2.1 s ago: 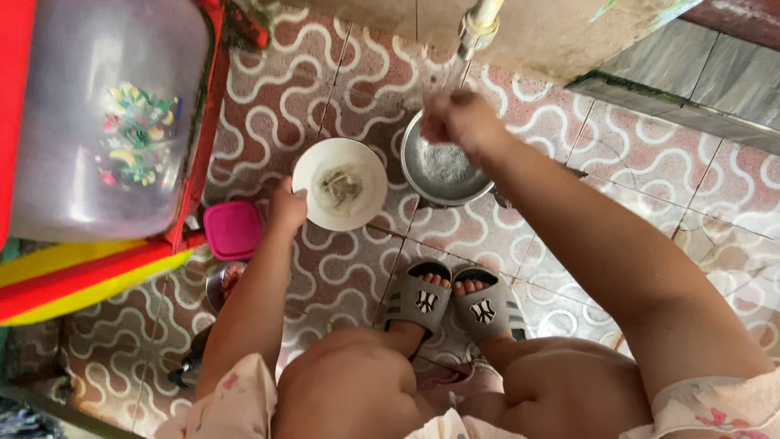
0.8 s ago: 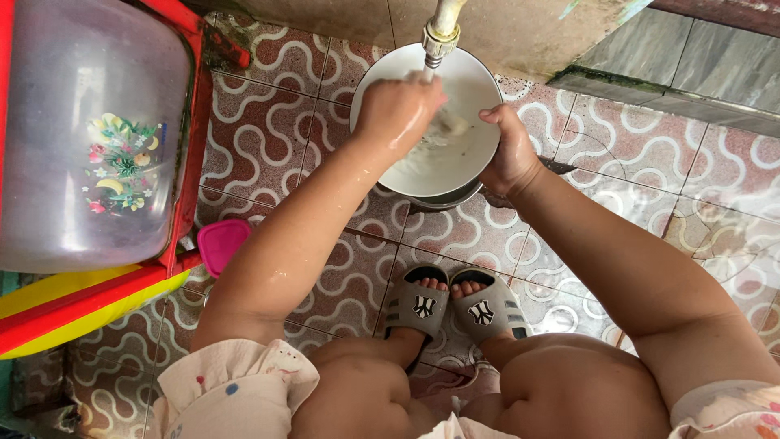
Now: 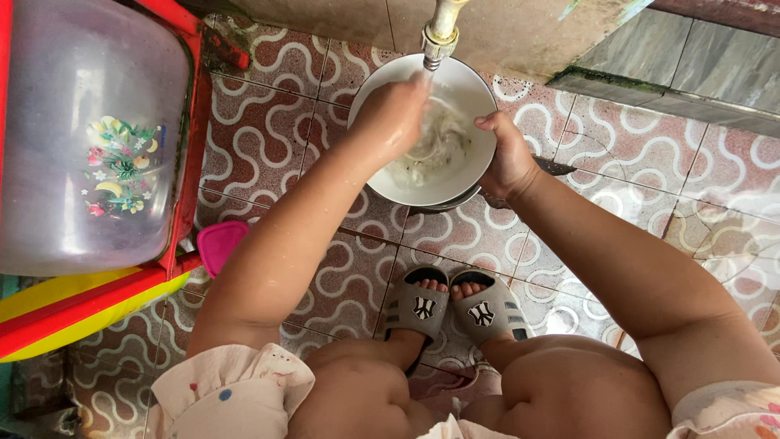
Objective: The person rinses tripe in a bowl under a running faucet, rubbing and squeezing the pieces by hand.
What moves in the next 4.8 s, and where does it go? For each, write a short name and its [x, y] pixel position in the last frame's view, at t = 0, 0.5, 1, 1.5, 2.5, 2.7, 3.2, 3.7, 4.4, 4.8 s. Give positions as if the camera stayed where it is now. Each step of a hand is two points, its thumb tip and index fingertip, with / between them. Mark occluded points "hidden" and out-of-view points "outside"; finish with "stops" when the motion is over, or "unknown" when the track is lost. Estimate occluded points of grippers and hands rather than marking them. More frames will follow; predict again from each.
white bowl: [423, 130] [423, 128] [425, 125] [428, 122] [427, 121] [428, 121] [432, 120] [439, 127] [450, 157] [445, 178]
pale tripe pieces: [436, 134] [446, 138] [444, 141] [445, 145] [444, 137] [440, 145] [433, 141] [440, 143] [471, 164] [468, 181]
left hand: [424, 98]/[419, 106] [446, 145]/[452, 89] [431, 144]/[447, 122] [437, 139]/[459, 127] [442, 131]/[439, 130] [450, 114]/[439, 117] [445, 119]/[453, 113] outside/[376, 7] [462, 135]/[455, 116] [461, 187]/[468, 170]
right hand: [482, 129]/[456, 115] [482, 122]/[448, 119] [482, 118]/[450, 117] [484, 116]/[450, 111] [485, 116]/[457, 113] [485, 114]/[456, 113] [490, 123]/[455, 104] [501, 133]/[465, 114] [519, 158]/[480, 152] [514, 179]/[476, 174]

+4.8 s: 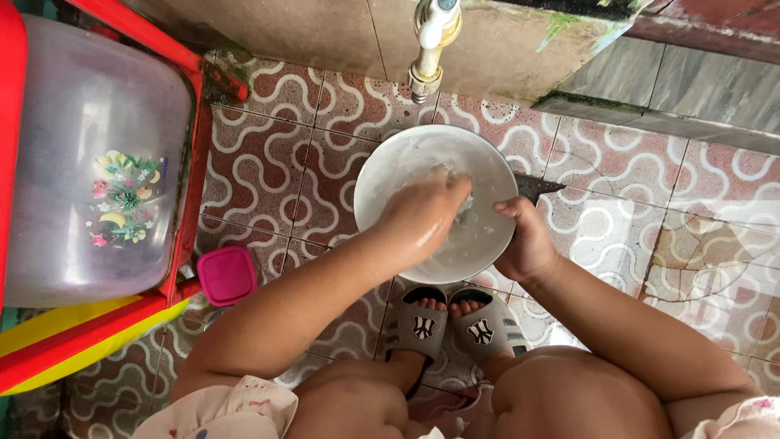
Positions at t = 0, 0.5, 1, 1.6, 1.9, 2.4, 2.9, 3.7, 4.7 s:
pale tripe pieces: [458, 206] [447, 222] [456, 222] [456, 224] [461, 224] [459, 219] [462, 205] [467, 217] [472, 191]
left hand: [452, 212]/[458, 196] [450, 182]/[470, 166] [458, 193]/[491, 168] [418, 251]/[457, 196] [436, 216]/[450, 216] [464, 215]/[436, 218] [477, 221]/[444, 213] [442, 213]/[442, 216] [458, 216]/[454, 195]
right hand: [501, 204]/[466, 199] [505, 207]/[471, 199] [515, 209]/[476, 195] [517, 212]/[476, 195] [519, 213]/[478, 195] [519, 210]/[476, 198] [522, 205]/[478, 192] [523, 207]/[481, 192] [525, 205]/[485, 190]

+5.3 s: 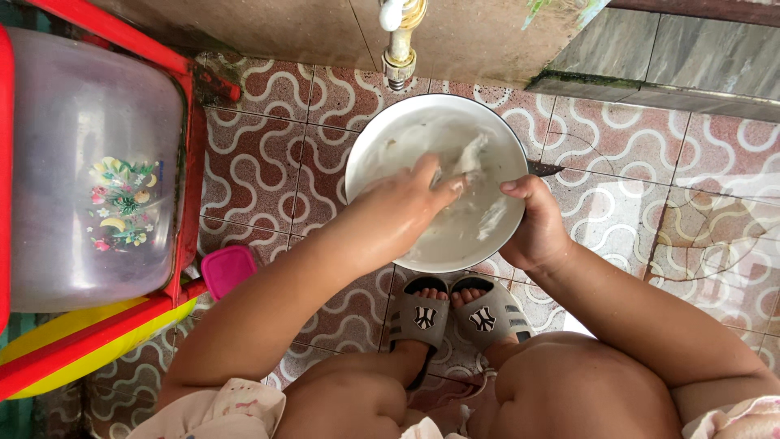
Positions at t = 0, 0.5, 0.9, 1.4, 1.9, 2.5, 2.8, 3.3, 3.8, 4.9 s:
pale tripe pieces: [466, 180] [456, 199] [448, 202] [448, 216] [429, 205] [426, 206] [426, 202] [425, 193] [444, 189] [437, 192]
left hand: [422, 206]/[451, 184] [444, 186]/[457, 176] [447, 187]/[437, 192] [440, 208]/[453, 174] [424, 171]/[445, 166] [423, 177]/[432, 165] [403, 163]/[412, 153] [298, 86]/[285, 87] [446, 220]/[439, 148] [413, 187]/[453, 134]

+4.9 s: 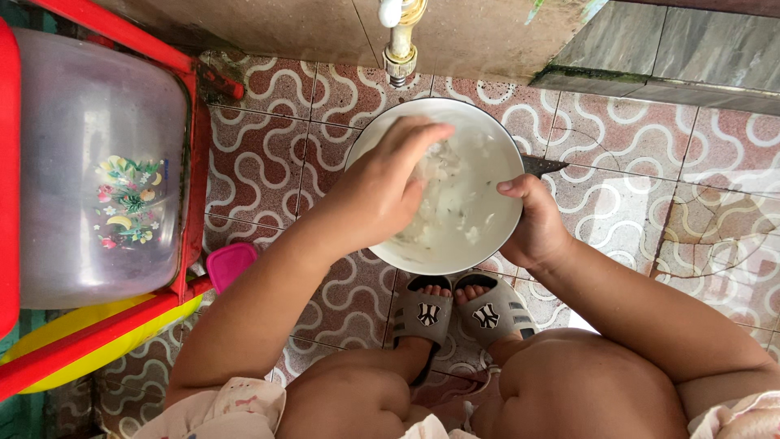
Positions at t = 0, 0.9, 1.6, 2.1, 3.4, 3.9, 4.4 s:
pale tripe pieces: [436, 189] [446, 175] [455, 161] [443, 193] [416, 200] [410, 193] [410, 200]
left hand: [413, 184]/[453, 130] [428, 184]/[457, 153] [428, 196]/[426, 200] [447, 201]/[463, 182] [356, 208]/[386, 183] [370, 213]/[387, 185] [375, 216]/[390, 185]
right hand: [504, 184]/[466, 176] [505, 181]/[469, 174] [510, 180]/[467, 171] [510, 178]/[473, 173] [402, 256]/[394, 182] [420, 205]/[413, 179] [405, 195]/[420, 199]

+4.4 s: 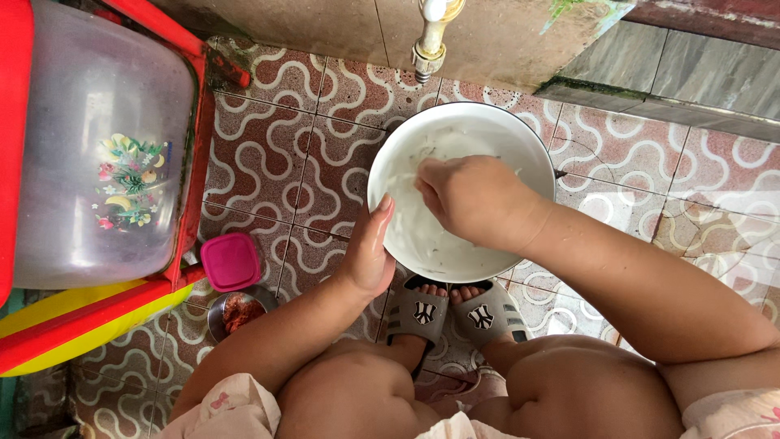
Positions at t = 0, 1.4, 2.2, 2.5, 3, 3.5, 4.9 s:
pale tripe pieces: [429, 195] [437, 190] [444, 210] [440, 207] [444, 207] [438, 213] [437, 208]
left hand: [399, 207]/[410, 179] [388, 222]/[400, 206] [395, 207]/[420, 187] [400, 205]/[426, 182] [397, 206]/[427, 192] [396, 211]/[423, 202] [396, 208]/[421, 193]
right hand: [425, 189]/[438, 195] [463, 218]/[435, 199] [432, 203]/[429, 191] [446, 211]/[422, 191] [418, 196]/[425, 182] [467, 229]/[414, 205] [475, 259]/[430, 194]

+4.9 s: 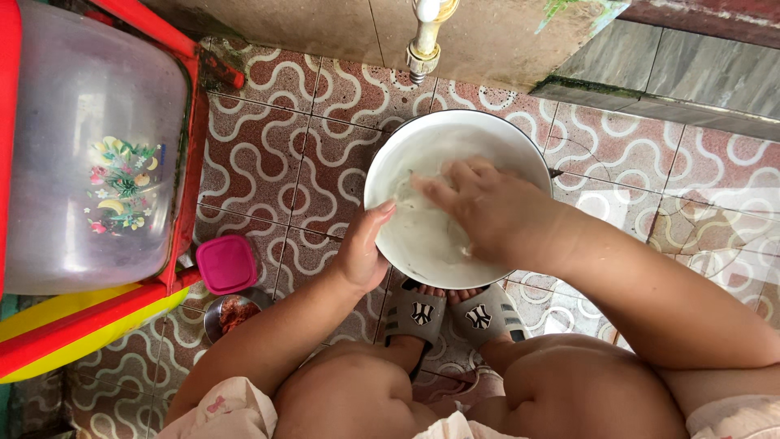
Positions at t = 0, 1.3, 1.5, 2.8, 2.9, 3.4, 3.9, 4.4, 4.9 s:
white bowl: [458, 200] [452, 198] [449, 198] [448, 198] [448, 198] [443, 194] [447, 197] [442, 205] [446, 209]
pale tripe pieces: [433, 210] [421, 198] [432, 202] [412, 196] [413, 192] [424, 203] [439, 205] stops
left hand: [391, 210]/[416, 195] [389, 211]/[416, 197] [386, 209]/[416, 195] [389, 210]/[414, 192] [387, 210]/[411, 190] [383, 208]/[411, 192] [380, 210]/[403, 188] [359, 200]/[405, 180] [352, 204]/[404, 183]
right hand: [471, 260]/[425, 196] [437, 215]/[459, 207] [453, 233]/[439, 173] [438, 200]/[461, 209] [442, 203]/[451, 195] [446, 201]/[430, 172] [537, 103]/[533, 50] [519, 189]/[473, 181] [533, 183]/[475, 194]

